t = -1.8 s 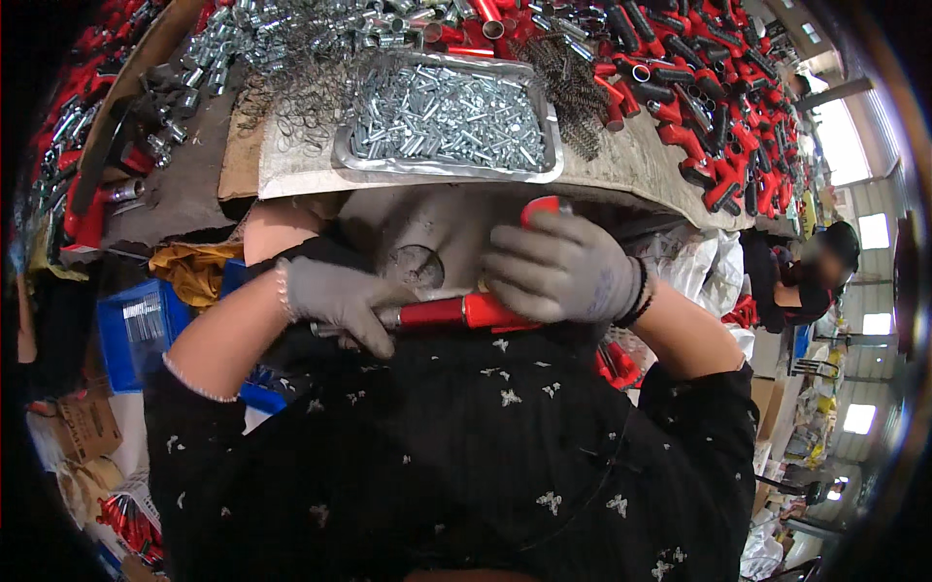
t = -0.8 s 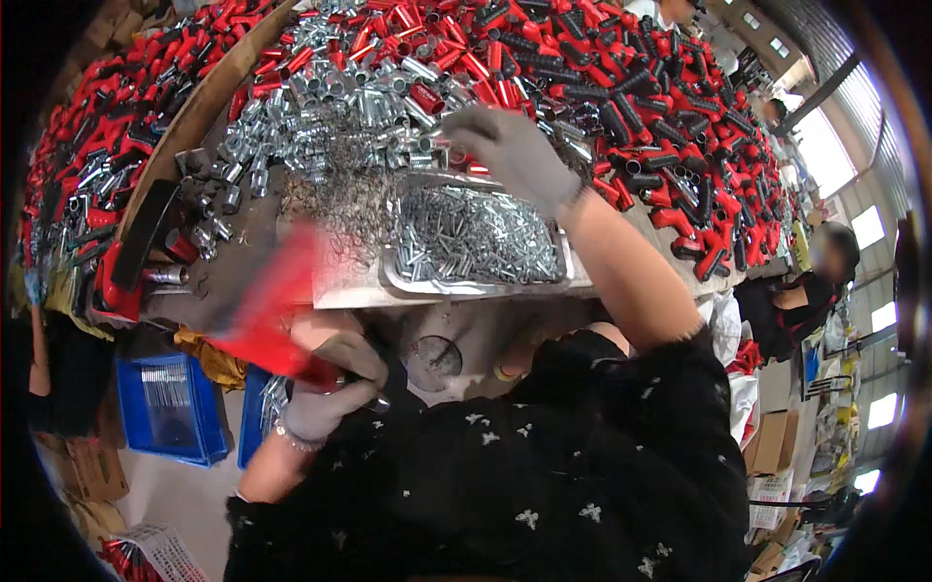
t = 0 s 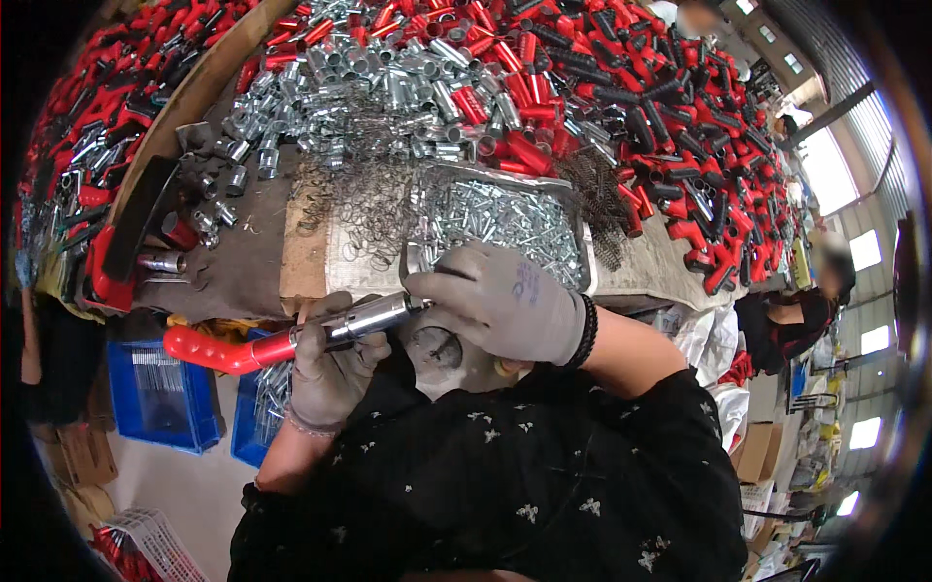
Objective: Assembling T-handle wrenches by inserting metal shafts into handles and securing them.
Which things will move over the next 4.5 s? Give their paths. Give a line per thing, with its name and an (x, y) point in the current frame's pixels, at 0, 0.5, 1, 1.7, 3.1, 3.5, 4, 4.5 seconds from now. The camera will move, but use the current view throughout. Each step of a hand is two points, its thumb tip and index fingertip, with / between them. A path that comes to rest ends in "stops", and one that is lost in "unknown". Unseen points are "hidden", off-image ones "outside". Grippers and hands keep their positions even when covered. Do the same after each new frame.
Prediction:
red-handled tool with metal shaft: (284, 346) (285, 357) (279, 359) (361, 379) (450, 355) (503, 334) (486, 338) hidden
silver metal sleeve: (379, 313) (367, 314) (362, 311) (459, 373) hidden (465, 348) (446, 354) hidden
left hand: (304, 325)/(343, 293) (296, 326)/(328, 298) (293, 325)/(327, 299) (393, 375)/(415, 347) (451, 378)/(454, 367) (435, 335)/(427, 323) (439, 344)/(424, 324) (465, 361)/(468, 346)
right hand: (439, 308)/(424, 286) (453, 157)/(456, 147) (447, 130)/(468, 122) (496, 382)/(493, 341) (570, 355)/(574, 323) (524, 345)/(533, 325) (505, 345)/(517, 335) (457, 373)/(458, 361)

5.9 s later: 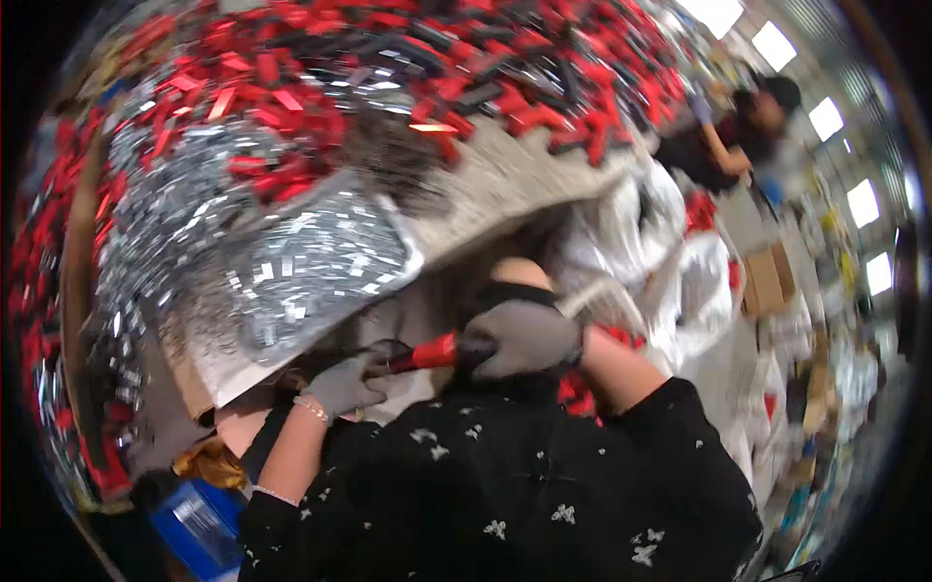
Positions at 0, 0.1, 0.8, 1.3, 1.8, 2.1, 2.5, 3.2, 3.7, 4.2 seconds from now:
red-handled tool with metal shaft: (422, 356) (484, 359) (590, 418) (684, 429) hidden hidden hidden hidden hidden hidden
silver metal sleeve: hidden (415, 357) (545, 390) (661, 418) hidden hidden hidden hidden hidden hidden
left hand: (386, 393)/(389, 364) (395, 365)/(390, 353) (513, 358)/(552, 337) (507, 391)/(520, 335) (376, 442)/(366, 412) (335, 454)/(321, 426) (325, 430)/(315, 403) (321, 432)/(314, 409) (281, 473)/(270, 456) (125, 477)/(93, 467)
right hand: (481, 379)/(478, 357) (551, 385)/(547, 356) (606, 461)/(600, 427) (679, 444)/(687, 431) (543, 323)/(539, 311) (441, 111)/(437, 105) (399, 99)/(398, 92) (311, 157)/(298, 145) (333, 137)/(307, 134) (342, 177)/(333, 150)

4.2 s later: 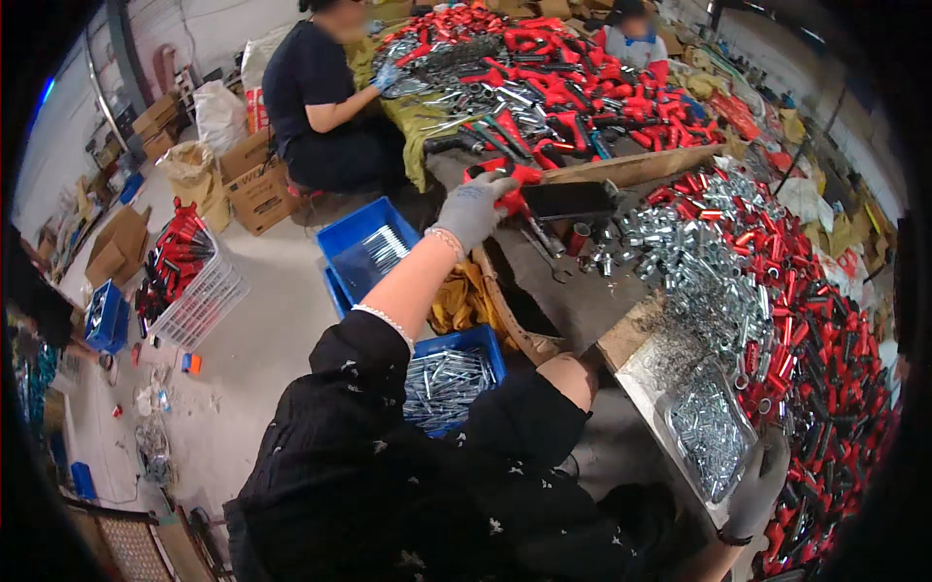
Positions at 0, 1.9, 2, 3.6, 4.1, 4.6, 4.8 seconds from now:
short red and silver tool part: (495, 178) (75, 357) (76, 356) (52, 403) (66, 357) hidden hidden
left hand: (504, 216)/(513, 175) (59, 356)/(68, 363) (61, 351)/(71, 360) (48, 400)/(51, 412) (96, 268)/(93, 268) (376, 233)/(385, 220) (639, 363)/(649, 344)
right hand: (763, 446)/(775, 432) (707, 462)/(712, 448) (709, 464)/(714, 451) (688, 434)/(690, 423) (686, 490)/(694, 479) (600, 519)/(611, 512) (629, 519)/(643, 509)

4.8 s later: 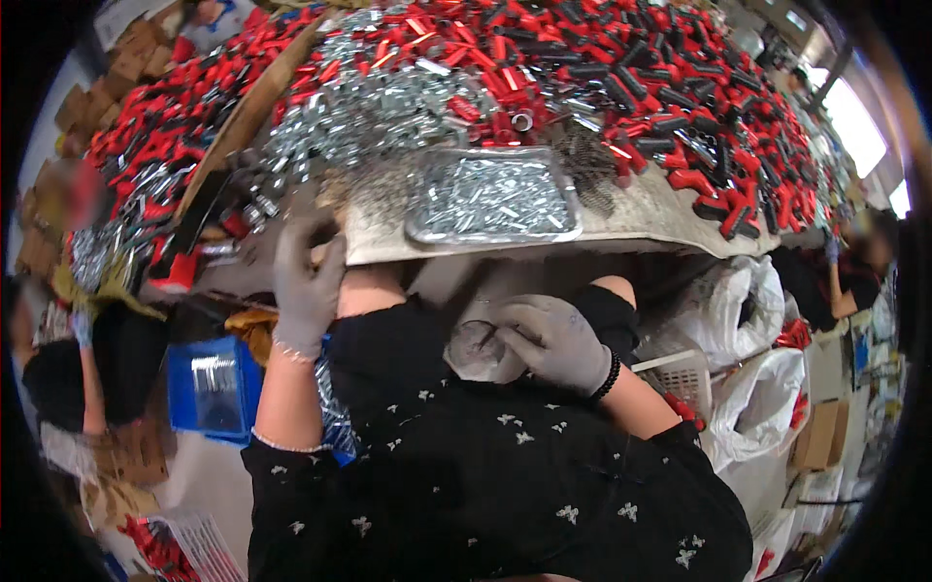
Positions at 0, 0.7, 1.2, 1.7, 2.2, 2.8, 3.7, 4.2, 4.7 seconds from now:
small steel cylinder: hidden hidden (560, 138) (516, 311) hidden hidden hidden (495, 310) (519, 323)
bunch of steel rods: hidden hidden hidden hidden hidden (336, 391) (338, 386) (305, 402) (315, 273)
left hand: (338, 242)/(328, 222) (424, 262)/(426, 241) (359, 243)/(359, 227) (324, 411)/(318, 410) (335, 373)/(324, 361) (347, 387)/(335, 378) (345, 385)/(338, 383) (305, 399)/(309, 390) (310, 253)/(331, 252)
right hand: (505, 338)/(503, 319) (483, 102)/(488, 100) (563, 135)/(554, 120) (510, 347)/(495, 310) (524, 276)/(511, 290) (520, 289)/(519, 296) (511, 337)/(509, 306) (494, 299)/(485, 296) (524, 314)/(514, 297)

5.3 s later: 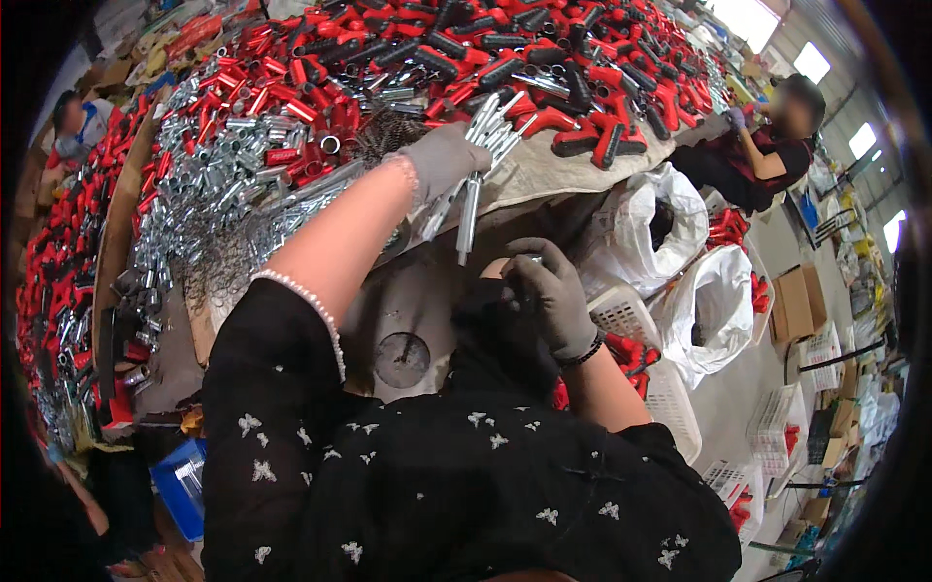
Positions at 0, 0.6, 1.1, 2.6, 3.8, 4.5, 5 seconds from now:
small steel cylinder: (527, 263) (547, 218) (405, 318) hidden (283, 352) (349, 343) (364, 344)
steel shaft: hidden hidden hidden hidden (271, 387) (317, 381) (328, 376)
small steel pin: hidden hidden hidden hidden (297, 202) (346, 273) (388, 326)
left hand: (480, 162)/(477, 156) (499, 178)/(488, 128) (420, 324)/(420, 305) (198, 334)/(185, 331) (270, 382)/(271, 376) (332, 379)/(322, 369) (343, 377)/(339, 365)
right hand: (520, 259)/(513, 246) (543, 216)/(539, 202) (515, 182)/(513, 159) (273, 364)/(270, 351) (304, 209)/(293, 191) (380, 315)/(377, 309) (374, 345)/(367, 332)

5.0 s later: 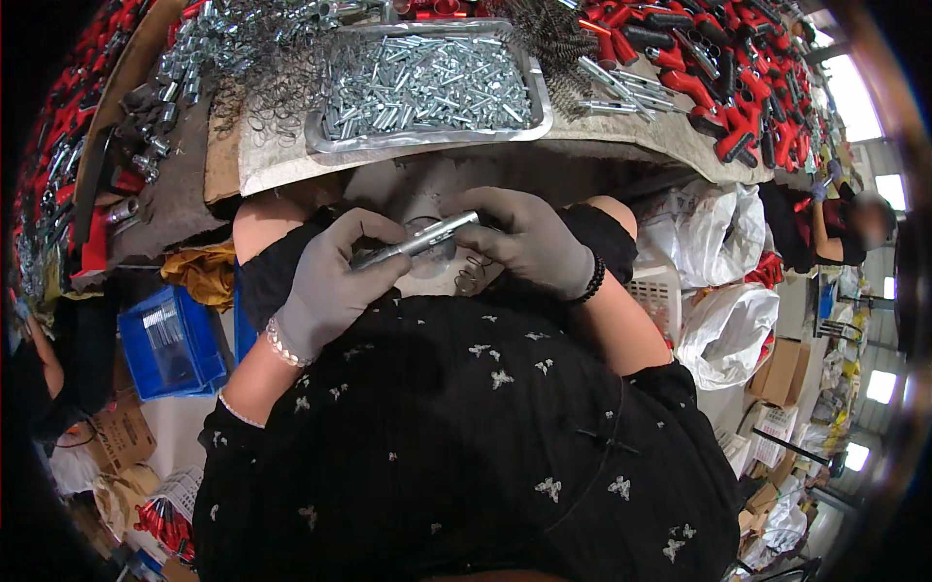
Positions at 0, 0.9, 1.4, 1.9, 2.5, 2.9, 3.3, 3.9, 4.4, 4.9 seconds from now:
small steel cylinder: (444, 230) (411, 235) (428, 268) (433, 234) (436, 247) (407, 223) (371, 231) (387, 257) hidden hidden
steel shaft: (382, 256) (367, 259) (391, 277) (393, 246) (394, 261) (361, 270) (327, 287) (332, 298) (368, 288) (345, 284)
small steel pin: (482, 218) (449, 214) (454, 219) (459, 223) (468, 234) (436, 197) (399, 204) hidden hidden hidden
slotted chrome tube: hidden hidden hidden (691, 49) (756, 142) (510, 266) (474, 241) (463, 229) (412, 252) (392, 199)
left hand: (403, 263)/(399, 246) (375, 259)/(364, 251) (396, 267)/(395, 250) (406, 251)/(402, 237) (401, 267)/(405, 251) (373, 242)/(379, 232) (331, 254)/(350, 249) (347, 268)/(355, 271) (383, 246)/(409, 248) (366, 229)/(396, 234)
right hand: (460, 237)/(449, 216) (550, 176)/(534, 178) (449, 280)/(433, 246) (702, 57)/(704, 52) (746, 145)/(745, 129) (518, 243)/(488, 234) (490, 260)/(482, 224) (516, 201)/(502, 199) (421, 249)/(407, 235) (450, 86)/(444, 66)

